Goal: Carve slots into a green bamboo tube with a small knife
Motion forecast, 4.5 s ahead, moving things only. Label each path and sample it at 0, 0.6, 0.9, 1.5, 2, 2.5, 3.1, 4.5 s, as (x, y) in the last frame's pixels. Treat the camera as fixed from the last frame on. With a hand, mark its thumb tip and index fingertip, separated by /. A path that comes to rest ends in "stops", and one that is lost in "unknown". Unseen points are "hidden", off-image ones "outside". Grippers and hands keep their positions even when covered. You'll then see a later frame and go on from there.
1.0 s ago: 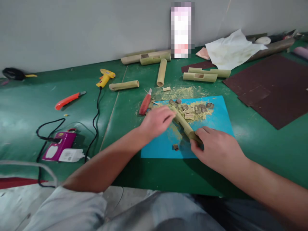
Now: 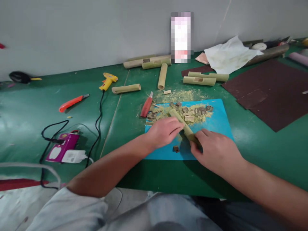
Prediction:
left hand: (179, 120)/(179, 123) (182, 127)/(182, 128) (180, 125)/(180, 126) (179, 122)/(179, 124) (180, 124)/(179, 128) (179, 124)/(179, 126) (180, 125)/(179, 128) (183, 128)/(181, 131)

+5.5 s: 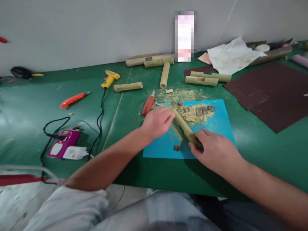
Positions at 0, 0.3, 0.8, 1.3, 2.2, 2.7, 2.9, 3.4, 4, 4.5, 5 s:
left hand: (177, 118)/(175, 123) (179, 120)/(176, 125) (178, 120)/(177, 125) (182, 127)/(180, 131) (183, 127)/(184, 126) (185, 129)/(184, 129) (185, 132)/(185, 132) (177, 119)/(178, 121) (176, 117)/(178, 119) (173, 113)/(175, 113) (174, 114)/(176, 113)
right hand: (194, 142)/(198, 144) (193, 142)/(198, 144) (194, 143)/(198, 145) (194, 143)/(198, 145) (192, 146)/(192, 136) (195, 143)/(191, 129) (195, 144)/(194, 139) (195, 144)/(197, 144) (195, 144)/(197, 143) (196, 141)/(193, 131) (200, 137)/(192, 129)

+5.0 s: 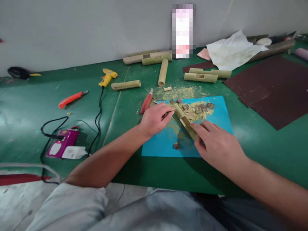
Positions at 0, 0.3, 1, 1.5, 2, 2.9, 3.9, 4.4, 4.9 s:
left hand: (173, 112)/(175, 111) (172, 111)/(174, 110) (176, 114)/(176, 115) (177, 116)/(177, 119) (177, 116)/(177, 118) (178, 116)/(177, 119) (177, 115)/(176, 119) (179, 122)/(180, 122) (180, 122)/(180, 123)
right hand: (199, 135)/(191, 127) (193, 137)/(192, 128) (193, 139)/(191, 134) (194, 139)/(190, 132) (195, 139)/(190, 130) (195, 138)/(192, 134) (195, 137)/(194, 134) (195, 137)/(191, 127) (192, 139)/(190, 128)

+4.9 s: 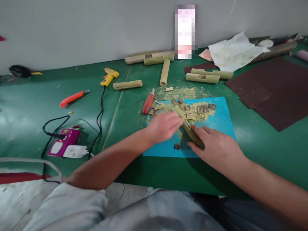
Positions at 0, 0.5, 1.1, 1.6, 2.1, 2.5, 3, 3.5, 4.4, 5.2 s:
left hand: (182, 122)/(182, 123) (181, 120)/(181, 121) (180, 117)/(180, 119) (182, 122)/(184, 122) (184, 128)/(182, 130) (183, 124)/(182, 126) (183, 128)/(182, 131) (176, 115)/(177, 116) (185, 128)/(181, 133) (180, 122)/(177, 126)
right hand: (194, 139)/(192, 128) (194, 139)/(192, 128) (196, 139)/(193, 131) (198, 139)/(195, 135) (195, 139)/(197, 141) (194, 138)/(196, 140) (194, 139)/(195, 141) (196, 143)/(195, 139) stops

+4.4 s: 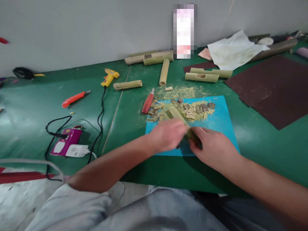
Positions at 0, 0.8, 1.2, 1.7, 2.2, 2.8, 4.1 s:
left hand: (184, 127)/(180, 132) (179, 121)/(177, 125) (175, 114)/(174, 118) (180, 123)/(179, 126) (180, 123)/(178, 127) (179, 123)/(177, 126) (174, 116)/(174, 119)

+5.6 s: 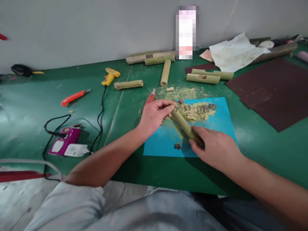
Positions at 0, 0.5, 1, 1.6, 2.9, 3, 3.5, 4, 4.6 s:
small knife blade: (171, 110) (173, 111) (178, 116) (181, 116) hidden hidden hidden hidden hidden
left hand: (174, 107)/(175, 106) (176, 112)/(178, 109) (176, 116)/(180, 118) (176, 117)/(184, 117) (174, 113)/(175, 113) (173, 113)/(175, 113) (173, 112)/(175, 112) (175, 114)/(174, 117) (182, 122)/(181, 123)

